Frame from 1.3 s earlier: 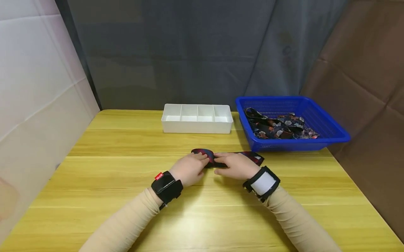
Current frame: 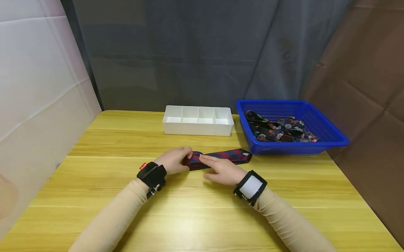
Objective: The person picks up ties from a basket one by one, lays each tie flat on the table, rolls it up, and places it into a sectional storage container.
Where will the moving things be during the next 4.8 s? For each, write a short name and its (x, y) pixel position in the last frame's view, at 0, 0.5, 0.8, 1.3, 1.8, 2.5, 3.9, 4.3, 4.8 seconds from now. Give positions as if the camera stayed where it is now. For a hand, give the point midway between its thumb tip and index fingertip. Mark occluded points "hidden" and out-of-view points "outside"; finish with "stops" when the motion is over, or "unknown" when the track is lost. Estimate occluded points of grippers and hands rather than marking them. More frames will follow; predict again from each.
red and navy plaid tie: (195, 161) (181, 158) (187, 154) (204, 162) (205, 163) (204, 162) (195, 161) stops
left hand: (193, 164) (183, 154) (196, 153) (207, 160) (205, 163) (203, 163) (198, 153) (192, 159) (195, 157)
right hand: (205, 167) (187, 169) (191, 169) (217, 162) (223, 166) (221, 155) (205, 143) (206, 145) (210, 148)

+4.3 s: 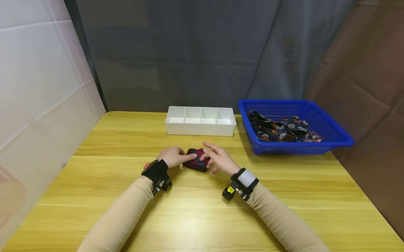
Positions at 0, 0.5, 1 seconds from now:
red and navy plaid tie: (197, 160) (198, 159) (176, 112)
left hand: (195, 159) (197, 157) (177, 109)
right hand: (208, 145) (213, 148) (213, 153)

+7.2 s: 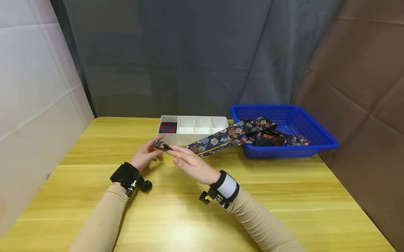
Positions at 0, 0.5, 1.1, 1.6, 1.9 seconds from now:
navy floral tie: (213, 141) (220, 145) (182, 163) (194, 170) (205, 156)
left hand: (170, 145) (194, 163) (183, 151) unknown
right hand: (176, 155) (182, 162) (180, 184) (181, 155) (207, 126)

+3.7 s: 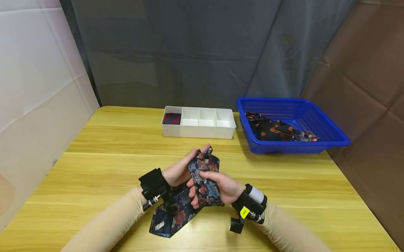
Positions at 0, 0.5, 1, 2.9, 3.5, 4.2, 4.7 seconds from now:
navy floral tie: (203, 178) (194, 171) (192, 151) (218, 174) (242, 177) (231, 177) (227, 177)
left hand: (208, 151) (184, 128) (149, 111) (149, 144) (185, 152) (169, 151) (162, 151)
right hand: (200, 178) (208, 192) (241, 175) unknown

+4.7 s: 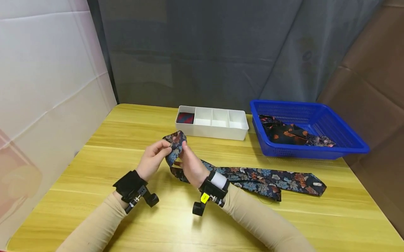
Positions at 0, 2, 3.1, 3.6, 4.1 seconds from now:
navy floral tie: (239, 177) (201, 171) (203, 171) (203, 174) (192, 169)
left hand: (176, 148) (130, 143) (190, 159) (220, 160) (167, 129)

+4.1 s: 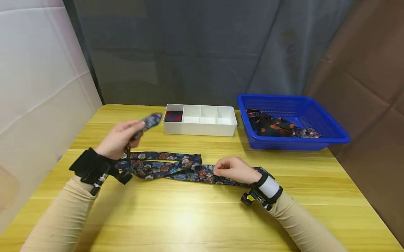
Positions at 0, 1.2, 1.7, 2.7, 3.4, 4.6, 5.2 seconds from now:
navy floral tie: (180, 169) (188, 172) (191, 172) (198, 172) (197, 173) (200, 162) (204, 162)
left hand: (152, 130) (180, 172) (188, 172) (190, 173) (188, 172) (114, 148) (116, 161)
right hand: (218, 173) (207, 172) (206, 173) (253, 180) (258, 181) (305, 169) (307, 169)

